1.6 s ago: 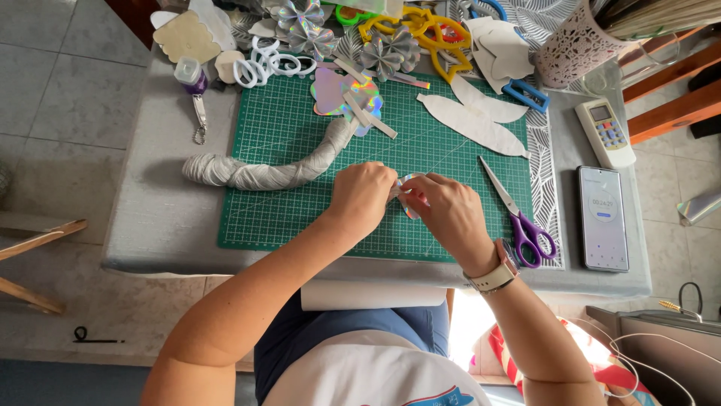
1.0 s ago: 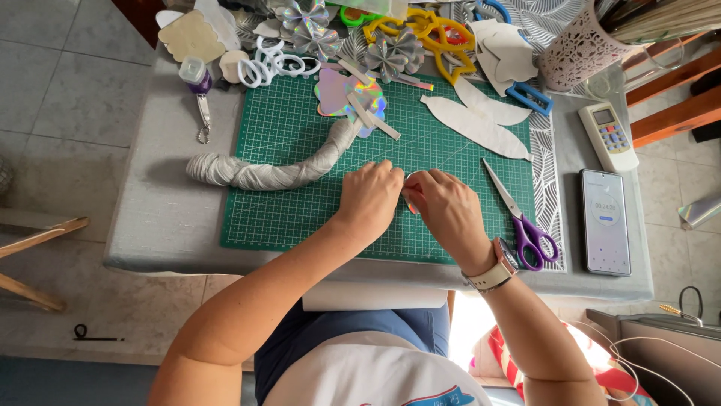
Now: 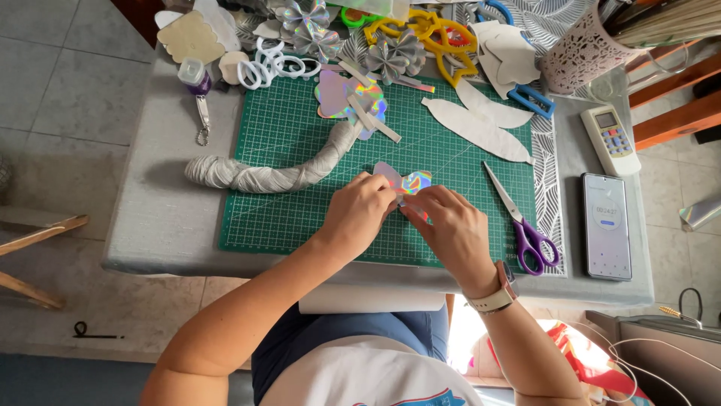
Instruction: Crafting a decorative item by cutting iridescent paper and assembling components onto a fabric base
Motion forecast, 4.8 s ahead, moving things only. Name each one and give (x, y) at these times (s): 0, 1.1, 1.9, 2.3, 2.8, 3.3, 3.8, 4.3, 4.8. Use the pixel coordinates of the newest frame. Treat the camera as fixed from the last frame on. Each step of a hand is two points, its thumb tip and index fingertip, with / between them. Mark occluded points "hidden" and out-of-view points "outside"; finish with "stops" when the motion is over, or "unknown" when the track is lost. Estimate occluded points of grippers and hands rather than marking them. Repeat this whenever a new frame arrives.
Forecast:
left hand: (394, 203)/(393, 203) (390, 204)/(393, 202) (389, 202)/(389, 202) (390, 204)/(391, 203) (389, 203)/(390, 205) (387, 198)/(389, 203) (387, 198)/(388, 197) (382, 193)/(388, 192) (383, 193)/(394, 190)

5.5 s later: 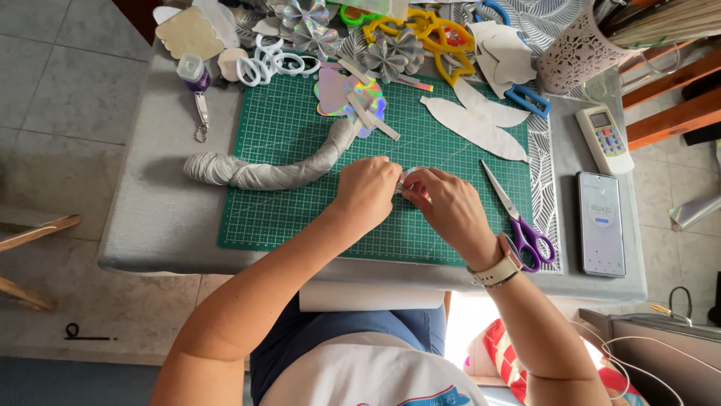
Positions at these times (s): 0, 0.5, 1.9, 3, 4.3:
left hand: (378, 185)/(386, 187) (378, 184)/(386, 186) (394, 180)/(390, 174) (379, 176)/(387, 171) (382, 176)/(389, 171)
right hand: (407, 195)/(405, 185) (406, 194)/(405, 182) (406, 184)/(404, 174) stops

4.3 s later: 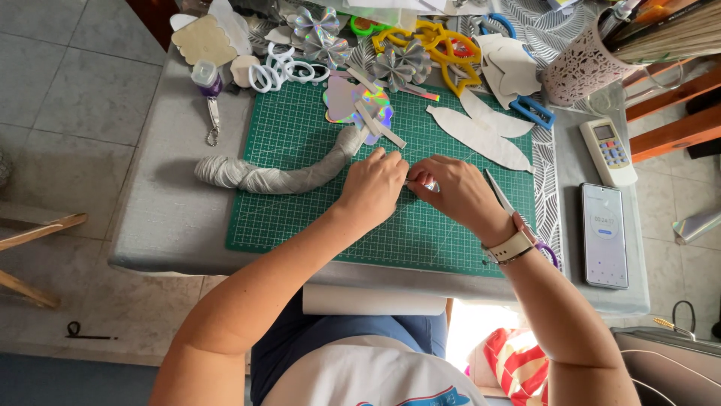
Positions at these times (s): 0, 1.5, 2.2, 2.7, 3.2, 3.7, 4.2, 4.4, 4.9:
iridescent paper bow piece: (411, 180) (415, 197) (415, 200) (425, 200) (423, 202) (424, 200) stops
left hand: (388, 183)/(396, 178) (397, 225)/(393, 209) (406, 243)/(417, 215) (418, 217)/(413, 214) (413, 213)/(411, 210) (412, 214)/(411, 211) (411, 210)/(410, 211) stops
right hand: (413, 187)/(414, 178) (433, 177)/(431, 165) (420, 223)/(428, 187) (424, 223)/(426, 217) (419, 225)/(424, 219) (422, 221)/(424, 216) stops

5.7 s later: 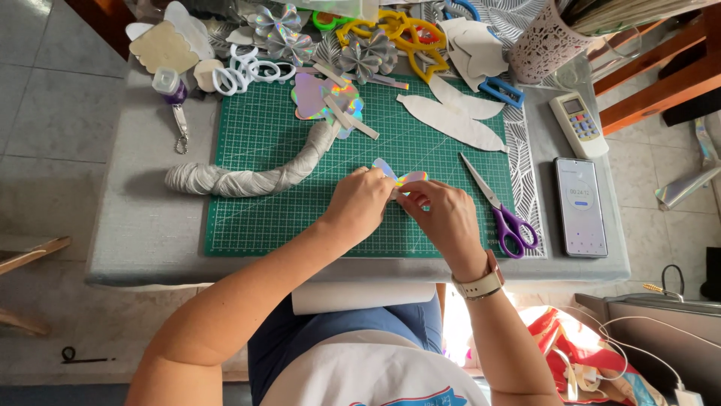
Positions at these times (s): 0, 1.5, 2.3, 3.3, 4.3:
iridescent paper bow piece: (400, 182) (398, 179) (405, 181) (401, 182) (408, 138)
left hand: (383, 195)/(383, 198) (383, 178)/(390, 180) (389, 172)/(386, 180) (392, 182)/(392, 181) (397, 149)/(399, 148)
right hand: (399, 199)/(402, 191) (402, 189)/(401, 182) (402, 189)/(404, 177) (402, 187)/(404, 182) (449, 149)/(446, 135)

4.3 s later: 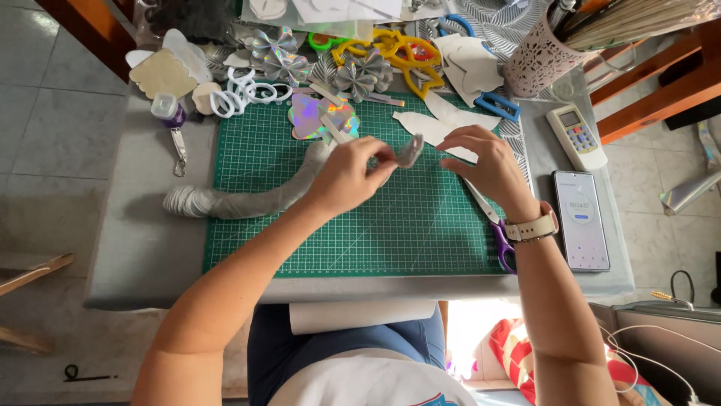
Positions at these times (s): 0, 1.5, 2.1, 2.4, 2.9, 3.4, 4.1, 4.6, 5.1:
iridescent paper bow piece: (402, 156) (362, 126) (376, 132) (375, 141) (387, 140) (398, 154) (390, 147) (391, 147) (384, 140)
left hand: (392, 167)/(393, 165) (364, 134)/(372, 142) (373, 143)/(375, 139) (373, 144)/(375, 140) (376, 148)/(376, 143) (381, 153)/(384, 152) (373, 146)/(376, 144) (377, 147)/(379, 139) (373, 143)/(373, 135)
right hand: (443, 164)/(440, 151) (568, 207)/(553, 204) (468, 155)/(460, 135) (365, 180)/(369, 141) (391, 177)/(392, 179) (391, 154)/(391, 150) (382, 188)/(382, 189) (394, 158)/(396, 157) (372, 198)/(368, 197)

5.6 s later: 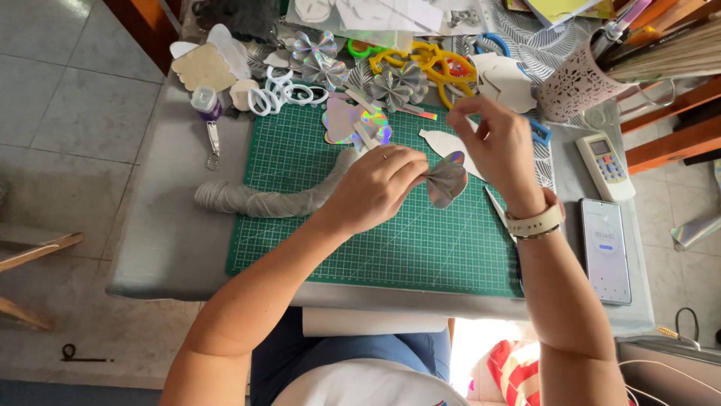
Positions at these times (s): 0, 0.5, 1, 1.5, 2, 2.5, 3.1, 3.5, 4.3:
iridescent paper bow piece: (439, 179) (432, 180) (430, 167) (423, 155) (429, 161) (434, 173) (419, 145) (415, 142) (425, 153)
left hand: (421, 170)/(425, 167) (418, 165)/(420, 164) (412, 160)/(417, 157) (410, 155)/(413, 147) (416, 160)/(419, 155) (419, 165)/(426, 162) (412, 158)/(413, 153) (415, 157)/(417, 151) (425, 156)/(422, 149)
right hand: (454, 118)/(451, 117) (435, 157)/(433, 157) (411, 215)/(409, 216) (423, 187)/(423, 187) (431, 132)/(439, 129) (438, 128)/(438, 124) (415, 159)/(415, 162) (462, 128)/(463, 128) (432, 158)/(426, 163)

